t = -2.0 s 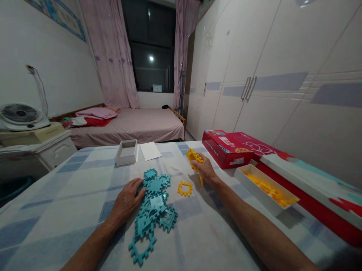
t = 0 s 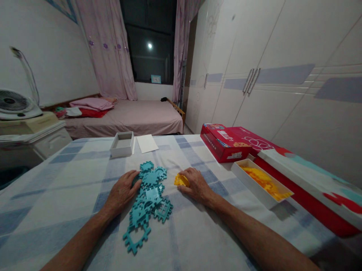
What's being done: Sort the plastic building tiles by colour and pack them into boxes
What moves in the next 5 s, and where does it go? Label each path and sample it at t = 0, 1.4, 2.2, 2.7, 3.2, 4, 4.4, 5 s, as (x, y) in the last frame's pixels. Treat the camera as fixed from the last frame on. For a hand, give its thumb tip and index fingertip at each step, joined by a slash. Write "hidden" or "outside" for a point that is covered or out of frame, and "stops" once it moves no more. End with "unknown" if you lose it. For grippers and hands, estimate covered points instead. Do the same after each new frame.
right hand: (178, 188)/(177, 176) (268, 175)/(262, 174) (279, 185)/(271, 185) (252, 163)/(245, 155) unknown

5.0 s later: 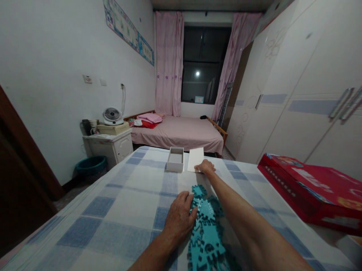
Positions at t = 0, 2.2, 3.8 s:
long white printed card lid: (196, 159) outside outside
white box with grey interior: (175, 159) (175, 159) (271, 204)
left hand: (195, 207)/(196, 198) (194, 205)/(192, 195) (272, 227)/(272, 225)
right hand: (197, 167)/(203, 164) outside (325, 235)/(314, 215)

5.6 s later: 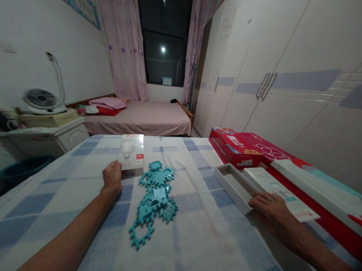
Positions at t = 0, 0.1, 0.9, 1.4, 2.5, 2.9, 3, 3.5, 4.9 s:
bunch of teal tiles: (158, 178) (158, 178) (161, 178) (227, 168) (234, 186) (234, 186) (234, 186) (234, 186) hidden
bunch of teal tiles with window tile: (163, 202) (163, 202) (163, 202) (163, 202) (163, 202) (158, 210) (158, 209) (169, 203) (233, 191)
left hand: (123, 164)/(124, 161) (121, 166)/(117, 158) (123, 165)/(119, 157) (125, 165)/(122, 157) stops
right hand: (261, 209)/(248, 206) (254, 208)/(238, 195) (161, 181)/(164, 170) (222, 169)/(225, 163) (177, 184)/(175, 172) (157, 226)/(158, 193) (160, 216)/(157, 195) (173, 200)/(164, 187) (148, 230)/(147, 203)

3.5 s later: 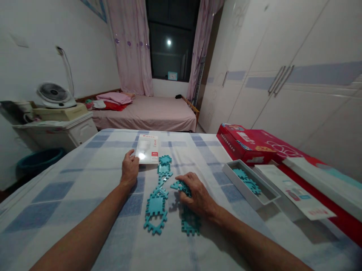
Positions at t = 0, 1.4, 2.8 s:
bunch of teal tiles with window tile: (184, 195) (248, 186) (248, 186)
bunch of teal tiles with open frame tile: (156, 212) (157, 210) (160, 193)
right hand: (184, 193)/(176, 181) (163, 220)/(160, 195) (159, 202)/(156, 188)

